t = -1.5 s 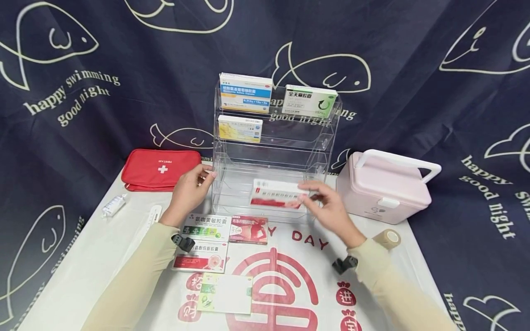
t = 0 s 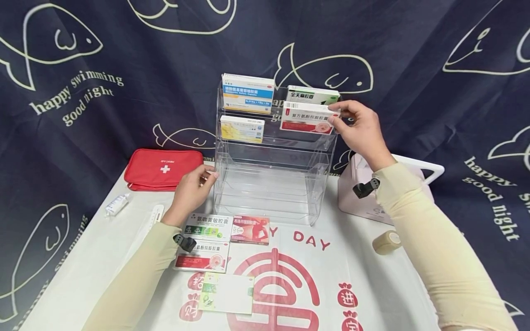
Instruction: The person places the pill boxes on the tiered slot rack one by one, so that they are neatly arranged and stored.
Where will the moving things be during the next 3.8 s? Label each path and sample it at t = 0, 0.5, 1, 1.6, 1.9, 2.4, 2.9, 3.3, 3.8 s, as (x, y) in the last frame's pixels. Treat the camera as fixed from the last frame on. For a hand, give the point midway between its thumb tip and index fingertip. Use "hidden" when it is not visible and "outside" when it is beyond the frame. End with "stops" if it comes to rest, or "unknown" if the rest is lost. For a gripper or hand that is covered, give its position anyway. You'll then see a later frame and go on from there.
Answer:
white and red pill box: (309, 119) (304, 128) stops
right hand: (336, 112) (329, 120) (329, 122) (330, 125) (331, 127) (326, 132) (283, 198) (268, 226) (270, 234)

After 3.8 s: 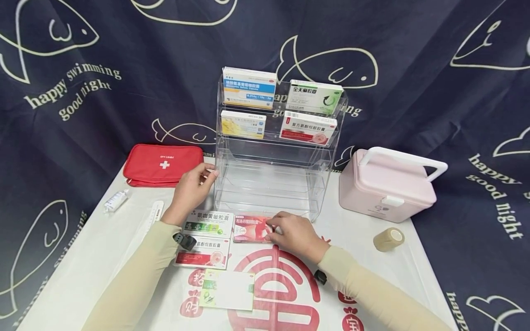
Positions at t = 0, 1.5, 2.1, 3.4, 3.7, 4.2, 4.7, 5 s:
small red pill box: (253, 229) (258, 231) (258, 230) (259, 221) (261, 193) (256, 147) (250, 145) (246, 148)
right hand: (271, 231) (276, 229) (276, 230) (278, 220) (283, 193) (279, 146) (269, 142) (266, 145)

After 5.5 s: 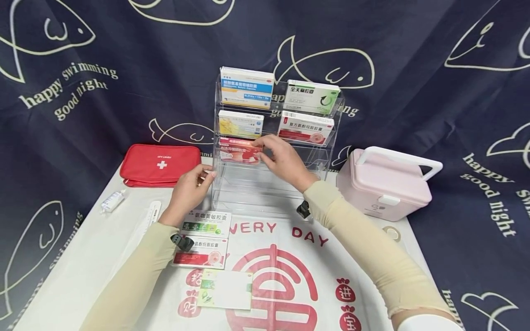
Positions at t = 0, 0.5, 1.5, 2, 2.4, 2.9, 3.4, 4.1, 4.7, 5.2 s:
lime green pill box: (225, 290) (225, 290) (225, 290) (225, 290) (226, 289) (231, 290) (235, 279) (241, 272) (243, 270) (255, 260)
right hand: (260, 150) (259, 149) (264, 210) (250, 275) (249, 282) (253, 283) (257, 274) (263, 272) (264, 272) (274, 264)

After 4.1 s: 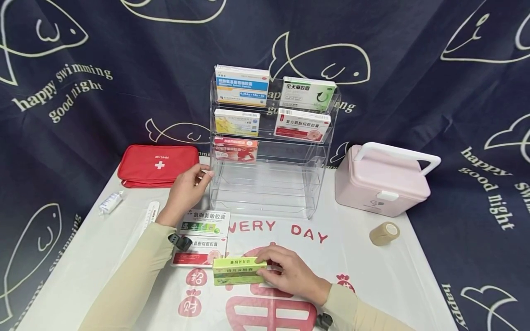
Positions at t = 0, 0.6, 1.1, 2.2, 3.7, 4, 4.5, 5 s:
lime green pill box: (239, 270) (242, 268) (254, 258) (264, 237) (300, 146) (297, 151) stops
right hand: (262, 271) (263, 270) (273, 262) (287, 239) (325, 143) (321, 149) stops

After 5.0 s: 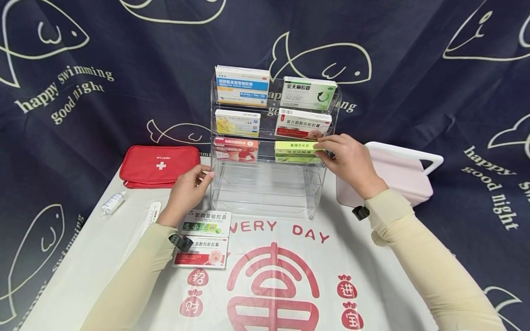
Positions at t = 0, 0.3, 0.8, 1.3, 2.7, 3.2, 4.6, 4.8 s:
white and red pill box: (200, 253) (200, 253) (200, 253) (200, 253) (200, 252) (212, 255) (246, 243) (246, 243)
right hand: (322, 149) (322, 149) (324, 152) (319, 159) (227, 246) (236, 252) (265, 241) (268, 240)

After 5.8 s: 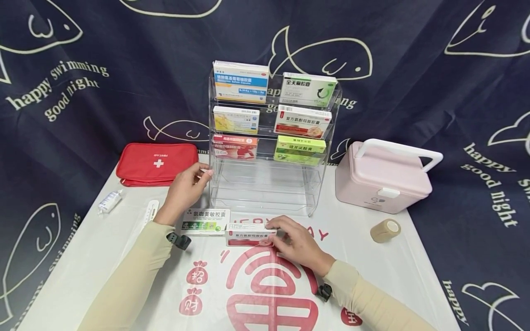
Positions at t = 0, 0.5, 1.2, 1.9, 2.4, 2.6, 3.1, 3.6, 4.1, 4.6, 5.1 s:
white and red pill box: (251, 234) (251, 234) (251, 173) (245, 169) (241, 173) stops
left hand: (216, 171) (216, 170) (215, 170) (215, 170) (216, 171) (215, 171) (215, 171) (212, 163) stops
right hand: (272, 235) (272, 232) (275, 173) (266, 167) (261, 174) (260, 175) (261, 173) (259, 173) (258, 173) (259, 170) (253, 184)

